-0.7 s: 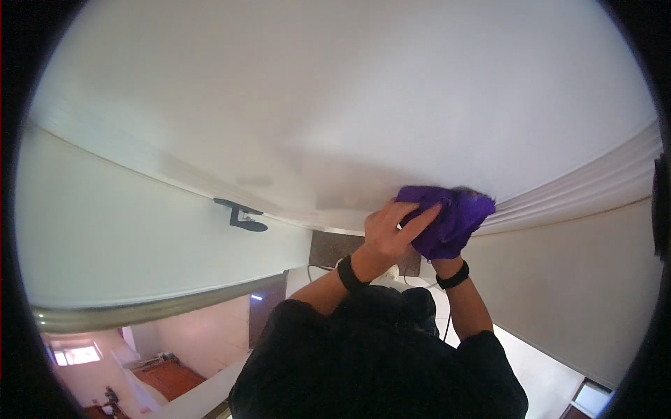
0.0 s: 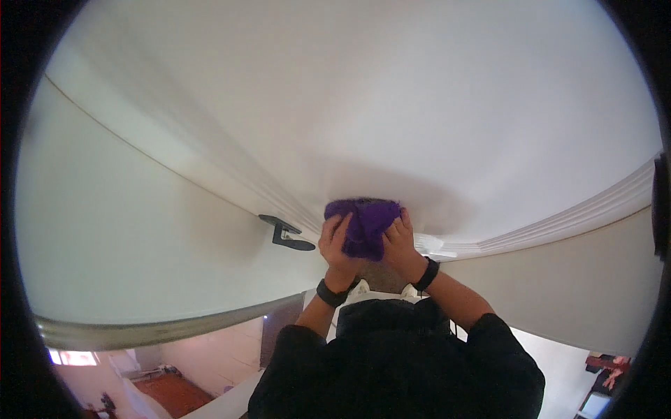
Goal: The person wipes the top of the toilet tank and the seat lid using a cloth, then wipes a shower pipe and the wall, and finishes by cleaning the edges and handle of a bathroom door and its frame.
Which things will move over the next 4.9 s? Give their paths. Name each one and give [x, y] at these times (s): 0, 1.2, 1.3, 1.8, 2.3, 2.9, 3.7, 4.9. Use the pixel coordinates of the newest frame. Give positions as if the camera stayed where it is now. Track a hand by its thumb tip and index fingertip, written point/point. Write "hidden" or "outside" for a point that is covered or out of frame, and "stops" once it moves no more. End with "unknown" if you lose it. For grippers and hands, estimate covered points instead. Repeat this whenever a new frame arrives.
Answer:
purple cloth: [364, 225] [335, 201] [348, 217] [329, 251] [308, 251] [517, 284] [557, 281] [582, 293]
left hand: [367, 232]/[351, 214] [316, 211]/[297, 182] [325, 226]/[312, 200] [317, 272]/[306, 243] [307, 268]/[301, 244] [490, 300]/[513, 274] [555, 285]/[566, 271] [576, 295]/[594, 280]
right hand: [373, 240]/[369, 224] [321, 218]/[334, 184] [337, 231]/[346, 202] [324, 275]/[327, 246] [318, 272]/[317, 250] [504, 302]/[524, 286] [541, 291]/[551, 287] [567, 293]/[580, 292]

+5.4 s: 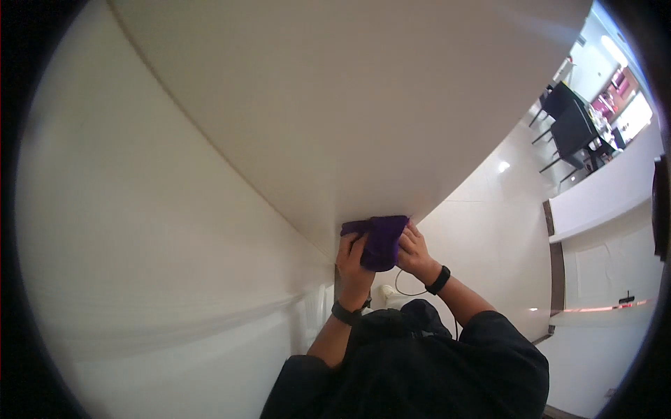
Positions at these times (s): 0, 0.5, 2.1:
purple cloth: [380, 240] [441, 220] [412, 199]
left hand: [377, 249]/[368, 233] [433, 230]/[438, 209] [415, 219]/[405, 201]
right hand: [390, 249]/[388, 241] [417, 223]/[421, 208] [416, 213]/[416, 196]

